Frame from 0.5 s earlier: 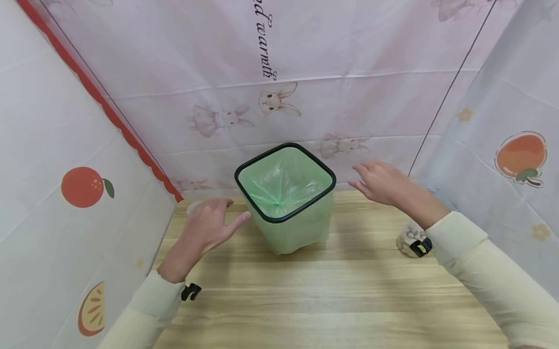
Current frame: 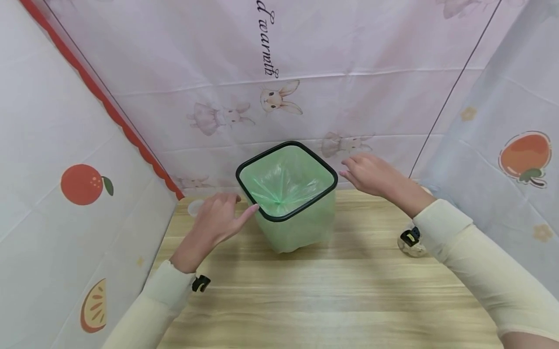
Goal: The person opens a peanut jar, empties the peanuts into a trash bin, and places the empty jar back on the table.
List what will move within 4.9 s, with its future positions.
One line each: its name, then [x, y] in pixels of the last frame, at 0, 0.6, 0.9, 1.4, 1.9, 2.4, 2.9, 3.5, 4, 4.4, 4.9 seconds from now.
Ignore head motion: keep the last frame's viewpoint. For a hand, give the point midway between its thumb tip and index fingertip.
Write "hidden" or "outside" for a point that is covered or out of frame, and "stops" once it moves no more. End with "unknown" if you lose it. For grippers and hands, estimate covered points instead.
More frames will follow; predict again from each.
green-lined trash bin with black rim: [288, 197] [288, 197] [288, 197] [288, 197] [290, 197] [292, 199] [295, 201] [299, 201] [303, 202] [307, 201] [311, 202]
left hand: [243, 205] [245, 202] [244, 203] [245, 203] [245, 203] [245, 199] [245, 198] [246, 194] [249, 191] [253, 189] [257, 189]
right hand: [339, 168] [326, 166] [323, 167] [324, 167] [329, 170] [330, 172] [337, 177] [341, 182] [346, 185] [350, 187] [355, 189]

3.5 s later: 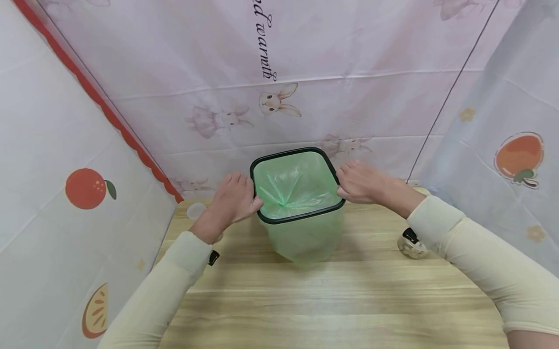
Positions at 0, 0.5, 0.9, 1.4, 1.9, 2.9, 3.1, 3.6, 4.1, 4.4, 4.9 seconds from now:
green-lined trash bin with black rim: [298, 204] [302, 204] [306, 203] [310, 204] stops
left hand: [245, 197] [248, 193] [252, 192] [256, 192] stops
right hand: [340, 184] [345, 187] [348, 189] [353, 191] [355, 192] [354, 192] [354, 192] [354, 192] [352, 193] [353, 195] [358, 195]

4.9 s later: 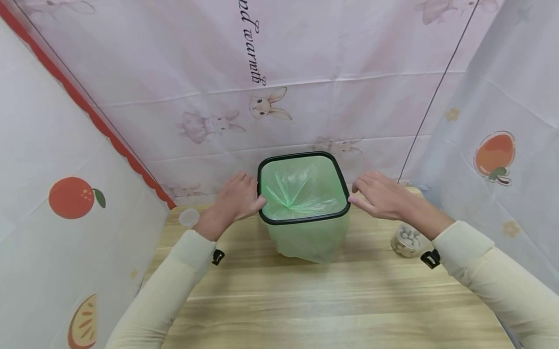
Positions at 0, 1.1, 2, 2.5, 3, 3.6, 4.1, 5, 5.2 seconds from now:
clear plastic peanut jar: [407, 241] [407, 241] [407, 241] [407, 241] [409, 239] [409, 240] [409, 239] [405, 225] [402, 219]
translucent plastic jar lid: [411, 236] [411, 236] [411, 236] [411, 236] [411, 236] [412, 234] [411, 235] [406, 218] [403, 212]
right hand: [348, 196] [381, 211] [400, 223] [408, 232] [405, 236] [399, 239] [397, 239] [395, 221] [392, 216]

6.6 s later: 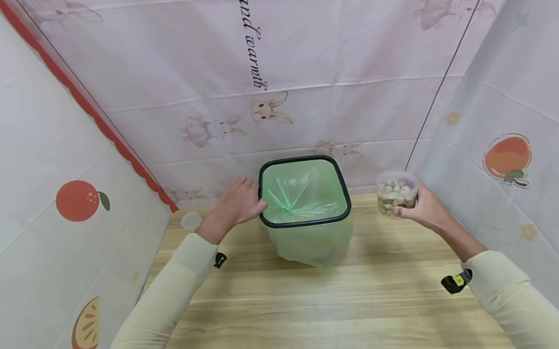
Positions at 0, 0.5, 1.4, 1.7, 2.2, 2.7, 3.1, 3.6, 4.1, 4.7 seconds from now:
clear plastic peanut jar: [397, 195] [387, 188] [380, 181] [376, 181] [365, 180] [357, 178] [352, 178] [344, 178] [337, 178] [329, 183]
translucent plastic jar lid: [397, 185] [387, 176] [377, 170] [373, 168] [361, 168] [352, 168] [346, 168] [338, 169] [330, 172] [320, 178]
left hand: [252, 199] [253, 199] [254, 194] [255, 188] [259, 185] [271, 179] [279, 175] [287, 174] [295, 173] [305, 176]
right hand: [390, 192] [380, 187] [373, 181] [369, 179] [357, 180] [351, 180] [345, 180] [337, 180] [332, 183] [323, 188]

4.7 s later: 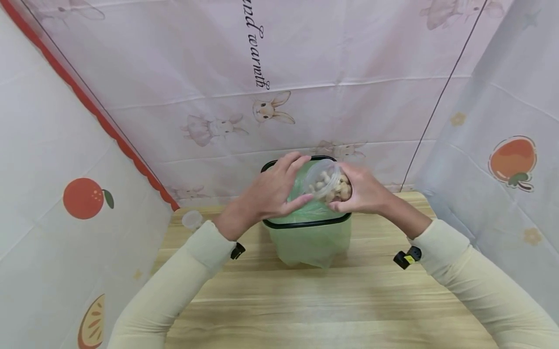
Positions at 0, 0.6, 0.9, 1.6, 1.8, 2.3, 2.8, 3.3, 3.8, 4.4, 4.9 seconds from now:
clear plastic peanut jar: [331, 183] [326, 186] [324, 190] [322, 193] [322, 194] [323, 194] [323, 189] [324, 189] [324, 191] [322, 193] [319, 194]
translucent plastic jar lid: [321, 178] [315, 183] [312, 186] [313, 188] [314, 189] [315, 189] [315, 184] [314, 183] [313, 188] [313, 188] [308, 189]
left hand: [306, 176] [314, 182] [318, 184] [316, 183] [317, 184] [318, 183] [315, 174] [320, 173] [319, 196] [318, 186] [312, 181]
right hand: [324, 189] [316, 192] [312, 194] [309, 197] [310, 198] [310, 198] [311, 189] [316, 190] [316, 192] [312, 192] [310, 193]

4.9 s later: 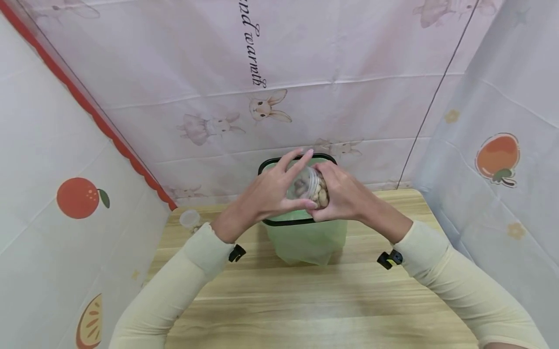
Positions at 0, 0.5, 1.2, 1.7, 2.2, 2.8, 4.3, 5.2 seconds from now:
clear plastic peanut jar: [316, 190] [316, 189] [317, 190] [319, 189] [319, 190] [320, 191] [326, 181] [351, 172]
translucent plastic jar lid: [305, 184] [305, 187] [306, 186] [309, 184] [307, 187] [307, 186] [280, 180] [244, 194]
left hand: [309, 177] [310, 193] [313, 183] [312, 183] [314, 194] [317, 183] [283, 173] [251, 191]
right hand: [307, 189] [308, 189] [307, 190] [311, 190] [310, 189] [309, 189] [322, 182] [349, 173]

